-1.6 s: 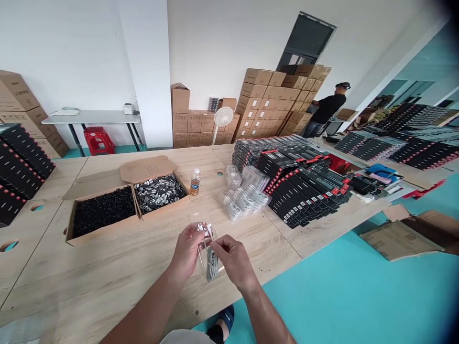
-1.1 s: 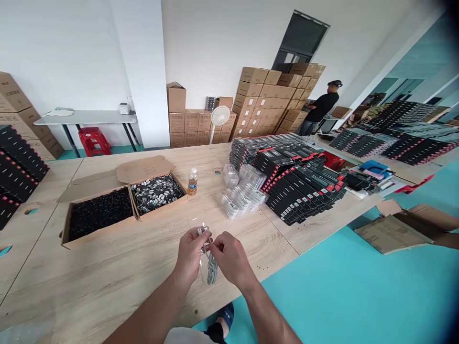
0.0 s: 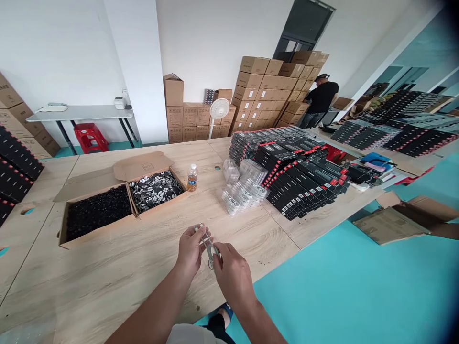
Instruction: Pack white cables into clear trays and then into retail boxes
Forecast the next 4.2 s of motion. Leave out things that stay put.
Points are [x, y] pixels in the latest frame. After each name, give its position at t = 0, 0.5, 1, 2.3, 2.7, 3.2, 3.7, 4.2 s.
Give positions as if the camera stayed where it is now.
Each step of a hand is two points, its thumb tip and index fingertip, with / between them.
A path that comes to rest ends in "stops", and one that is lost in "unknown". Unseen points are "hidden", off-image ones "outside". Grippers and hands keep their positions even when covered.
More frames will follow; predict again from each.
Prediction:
coiled white cable: [210, 254] [216, 252] [206, 254] [206, 248] [211, 251] [220, 275] [252, 284] [321, 267]
clear plastic tray: [208, 248] [213, 246] [204, 248] [203, 240] [208, 242] [221, 265] [254, 278] [321, 261]
left hand: [208, 224]/[204, 227] [207, 220]/[205, 221] [202, 224]/[200, 227] [211, 239]/[203, 219] [212, 239]/[211, 223] [226, 254]/[225, 244] unknown
right hand: [218, 254]/[211, 245] [227, 252]/[226, 236] [214, 252]/[214, 243] [207, 254]/[209, 235] [212, 250]/[212, 237] [232, 238]/[230, 224] [269, 251]/[268, 239] [323, 236]/[308, 225]

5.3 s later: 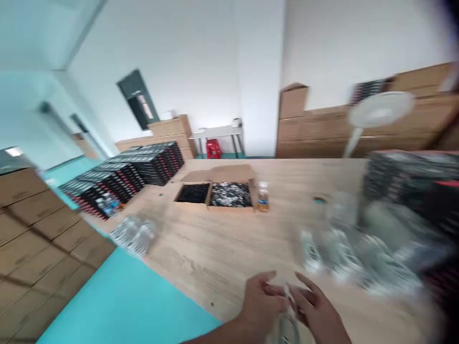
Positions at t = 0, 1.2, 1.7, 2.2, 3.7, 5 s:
coiled white cable: [288, 325] [300, 317] outside hidden [350, 315] [400, 327]
clear plastic tray: [288, 317] [303, 313] outside hidden [353, 306] [408, 321]
black and red retail box: hidden hidden outside hidden [323, 327] [306, 326]
left hand: [293, 301]/[275, 273] [306, 299]/[303, 288] unknown
right hand: [284, 280]/[288, 271] [331, 303]/[334, 294] outside unknown

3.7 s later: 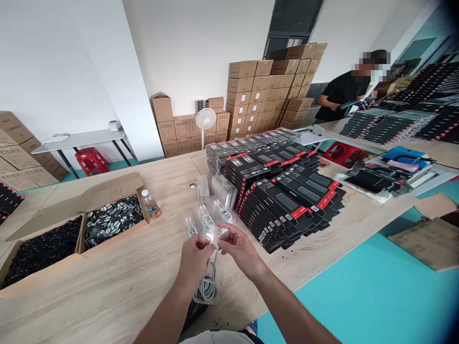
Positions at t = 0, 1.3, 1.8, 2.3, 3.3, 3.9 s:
coiled white cable: [208, 280] [228, 258] [219, 251] [203, 253] [228, 280] [235, 282]
clear plastic tray: [209, 269] [232, 249] [226, 243] hidden hidden hidden
black and red retail box: [195, 312] [195, 305] [193, 280] [198, 252] [229, 300] [234, 300]
left hand: [217, 245]/[208, 248] [205, 293]/[199, 268] [193, 292]/[190, 264] [203, 262]/[196, 240] [222, 258]/[217, 249] [229, 251]/[231, 249]
right hand: [218, 242]/[217, 224] [246, 225]/[243, 216] [244, 227]/[247, 222] [224, 233]/[221, 226] [232, 254]/[231, 244] [239, 250]/[239, 249]

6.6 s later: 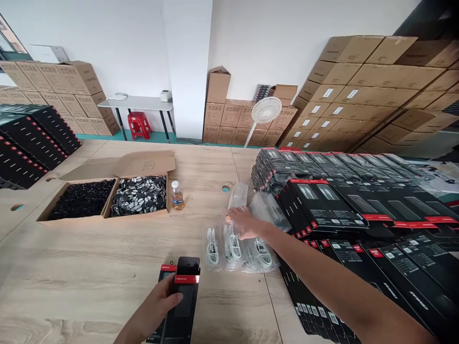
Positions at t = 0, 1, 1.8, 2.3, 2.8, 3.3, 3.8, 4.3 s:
black and red retail box: [181, 306] outside outside outside [166, 304] stops
clear tray with white cable: [233, 243] outside outside outside [170, 292] hidden hidden hidden
clear tray with white cable: hidden hidden hidden [277, 287] [263, 259] [256, 312] outside outside
black and red retail box: hidden hidden hidden hidden hidden [386, 311] [386, 311] outside
left hand: [185, 292]/[191, 274] [223, 337]/[213, 285] outside/[246, 336] outside [165, 272]/[167, 257] [224, 279]/[215, 247] [355, 334]/[410, 342] outside
right hand: [241, 237]/[223, 210] [232, 310]/[223, 290] outside/[256, 340] outside [263, 269]/[274, 249] outside/[277, 303] outside outside

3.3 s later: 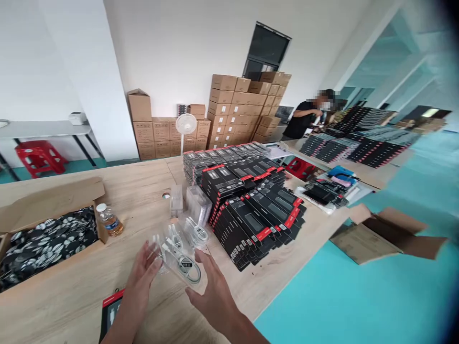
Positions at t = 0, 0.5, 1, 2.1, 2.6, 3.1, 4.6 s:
clear tray with white cable: [182, 263] [220, 300] [218, 312] [205, 275] [203, 246] [202, 255] outside
black and red retail box: [251, 222] [251, 222] [258, 243] [162, 336] [182, 328] [192, 343] outside
left hand: [156, 256]/[150, 240] [237, 240]/[253, 228] [246, 247]/[260, 241] [162, 338]/[171, 316] [191, 326]/[193, 299] [202, 284]/[201, 279] [170, 309]/[172, 298]
right hand: [195, 288]/[197, 250] [225, 336]/[221, 292] [233, 322]/[227, 298] [213, 273]/[215, 242] [216, 239]/[214, 214] [208, 255]/[204, 216] [183, 309]/[184, 296]

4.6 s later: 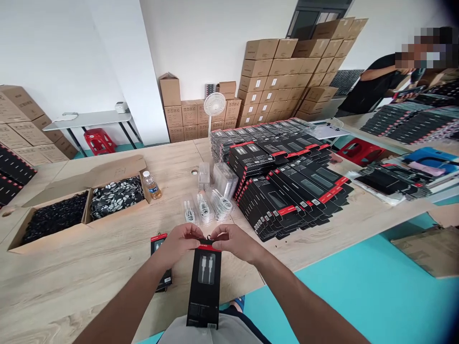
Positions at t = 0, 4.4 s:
clear tray with white cable: [207, 269] [128, 244]
black and red retail box: [205, 285] [130, 256]
right hand: [212, 245]/[212, 239] [236, 256]/[235, 239]

